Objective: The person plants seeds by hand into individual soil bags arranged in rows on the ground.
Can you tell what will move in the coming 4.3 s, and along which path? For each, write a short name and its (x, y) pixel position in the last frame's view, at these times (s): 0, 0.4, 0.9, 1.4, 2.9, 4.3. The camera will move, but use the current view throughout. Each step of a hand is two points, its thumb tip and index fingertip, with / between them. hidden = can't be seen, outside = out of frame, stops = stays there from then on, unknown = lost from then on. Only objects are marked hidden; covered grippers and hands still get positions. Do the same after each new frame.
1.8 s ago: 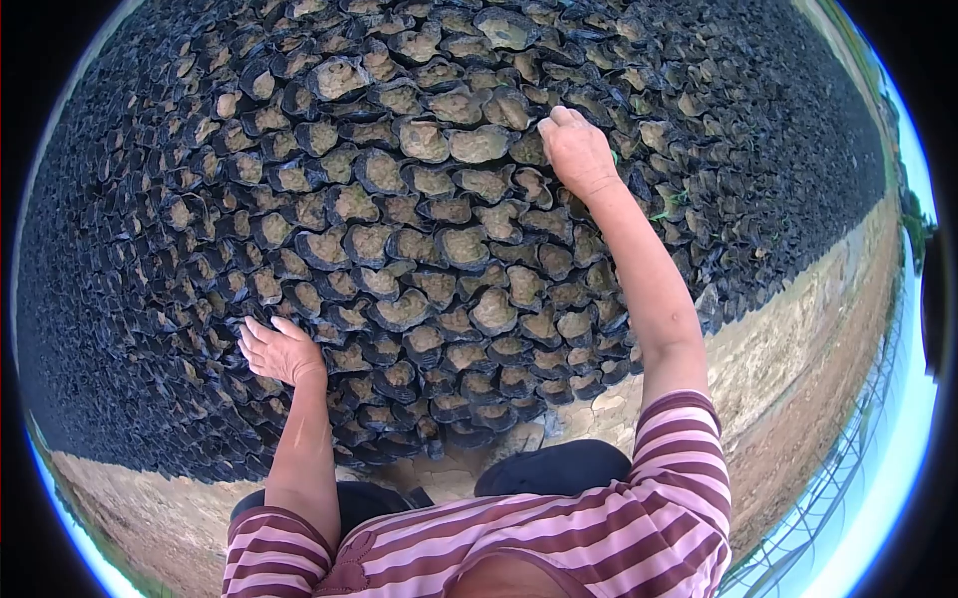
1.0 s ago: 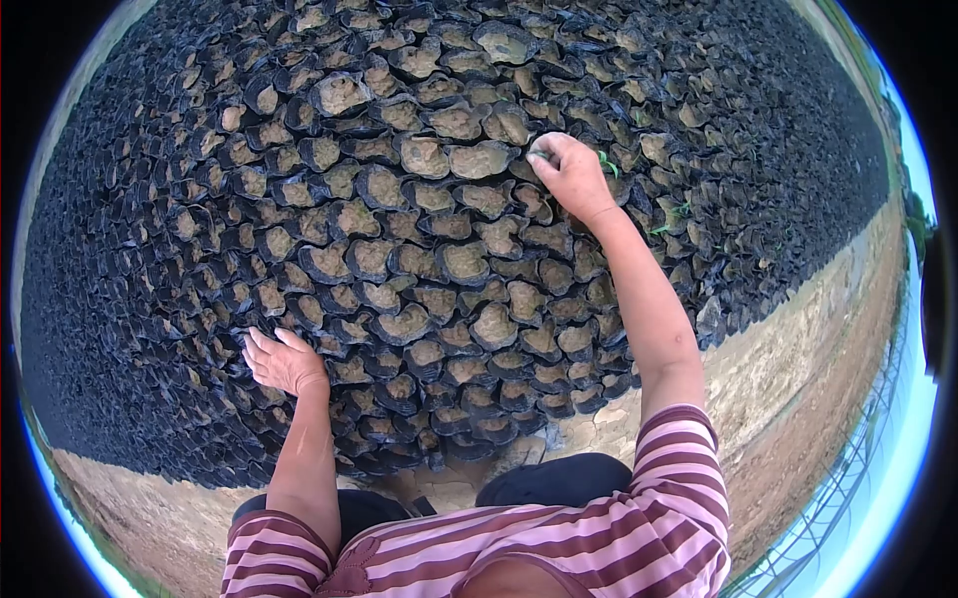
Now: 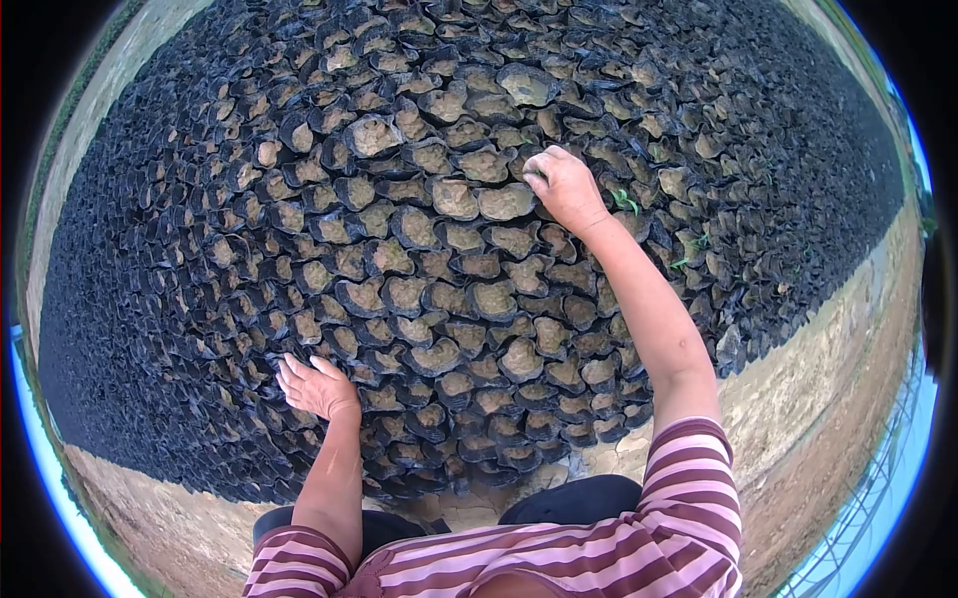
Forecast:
right hand: (530, 177)/(532, 170) (537, 137)/(542, 130) (540, 129)/(545, 125) (533, 126)/(538, 130) (530, 132)/(531, 132) (580, 159)/(582, 145)

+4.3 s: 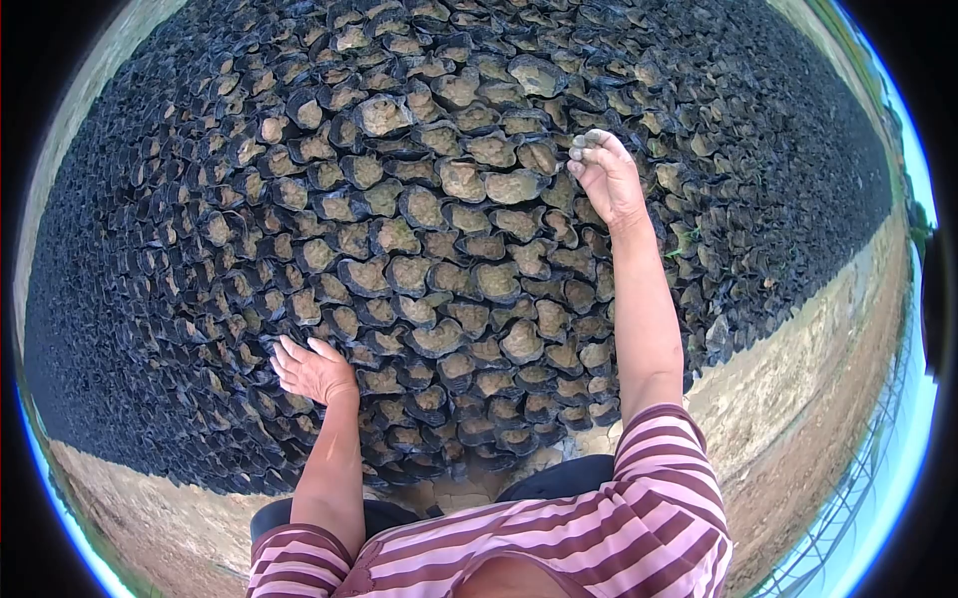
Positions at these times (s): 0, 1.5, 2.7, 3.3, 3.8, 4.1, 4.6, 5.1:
right hand: (588, 149)/(591, 136) outside unknown

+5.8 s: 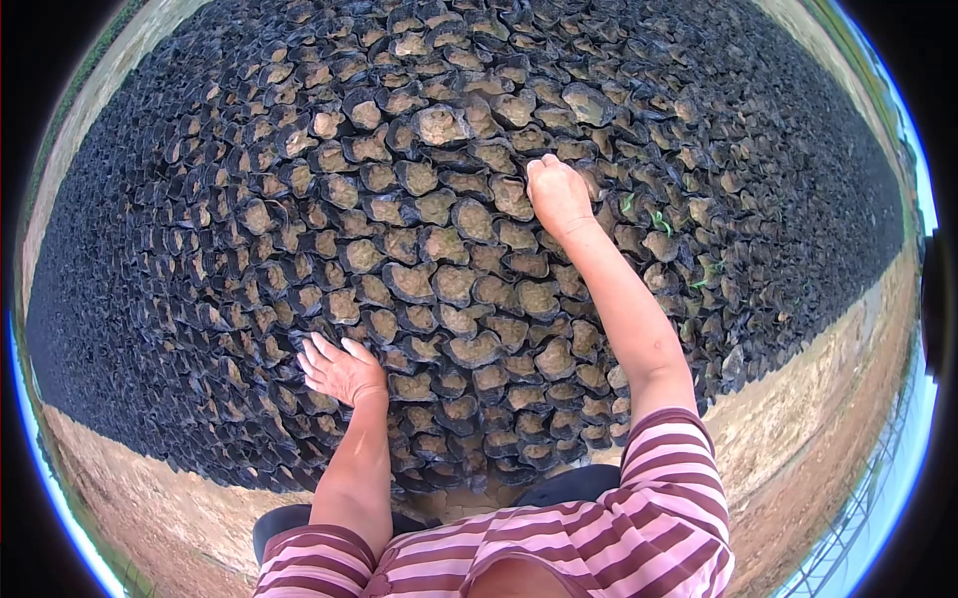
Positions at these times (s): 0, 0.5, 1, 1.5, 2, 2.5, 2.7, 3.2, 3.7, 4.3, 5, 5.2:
right hand: (538, 180)/(537, 175) (501, 157)/(499, 151) (510, 158)/(515, 154) (494, 143)/(504, 144) (491, 158)/(496, 153) (465, 131)/(463, 129) (459, 132)/(462, 129) (599, 113)/(600, 109) (593, 108)/(593, 104) (622, 119)/(617, 113) (623, 160)/(626, 157) (614, 166)/(619, 162)

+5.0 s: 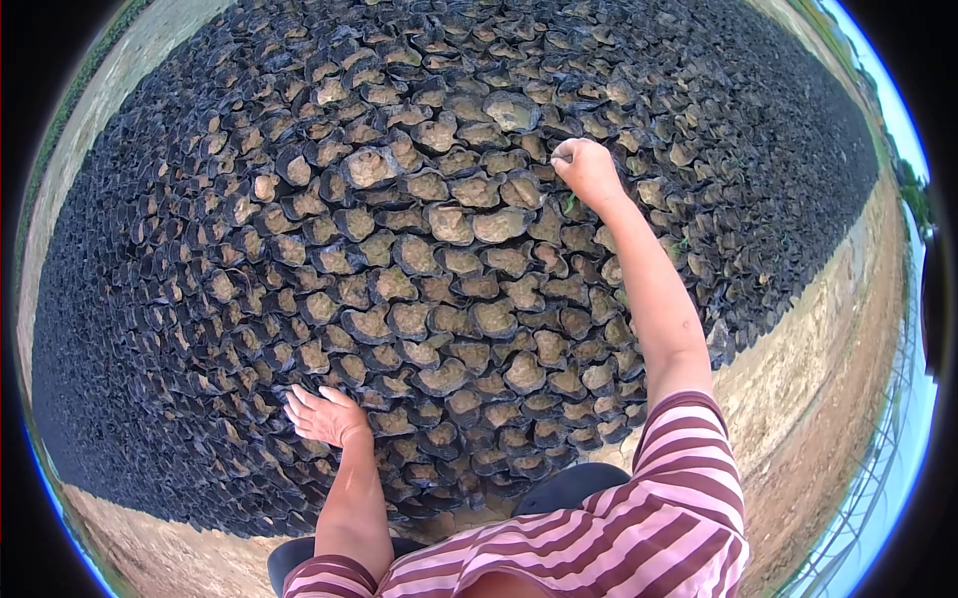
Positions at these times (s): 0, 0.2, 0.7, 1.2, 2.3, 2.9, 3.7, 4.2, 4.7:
left hand: (321, 388)/(292, 385) (320, 388)/(292, 386) (326, 390)/(292, 391) (295, 373)/(285, 374) (405, 415)/(390, 439) (404, 411)/(390, 435) (395, 421)/(387, 436) (400, 423)/(392, 435) (396, 422)/(387, 429)
right hand: (556, 161)/(559, 156) (549, 168)/(555, 162) (676, 362)/(672, 358) (677, 395)/(676, 391) (222, 495)/(220, 482) (229, 506)/(227, 493) (232, 518)/(237, 507) (235, 516)/(217, 501) (228, 517)/(220, 507)

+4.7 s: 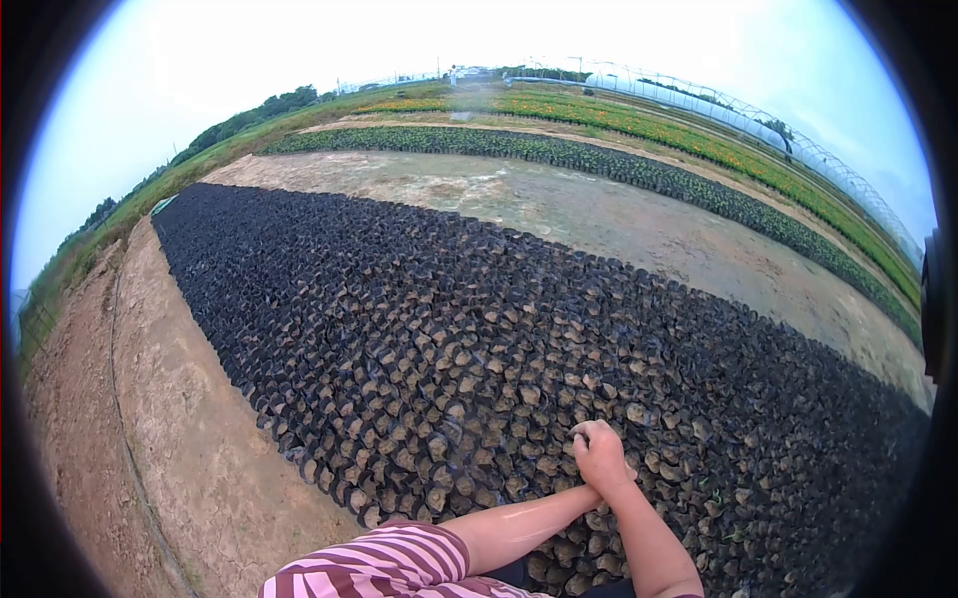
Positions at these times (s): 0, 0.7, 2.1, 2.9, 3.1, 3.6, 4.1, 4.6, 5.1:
right hand: (580, 437)/(577, 433) (577, 435)/(578, 432) (577, 429)/(586, 423) (592, 425)/(598, 431) (592, 424)/(596, 430) (594, 422)/(593, 432) (608, 425)/(606, 432) stops

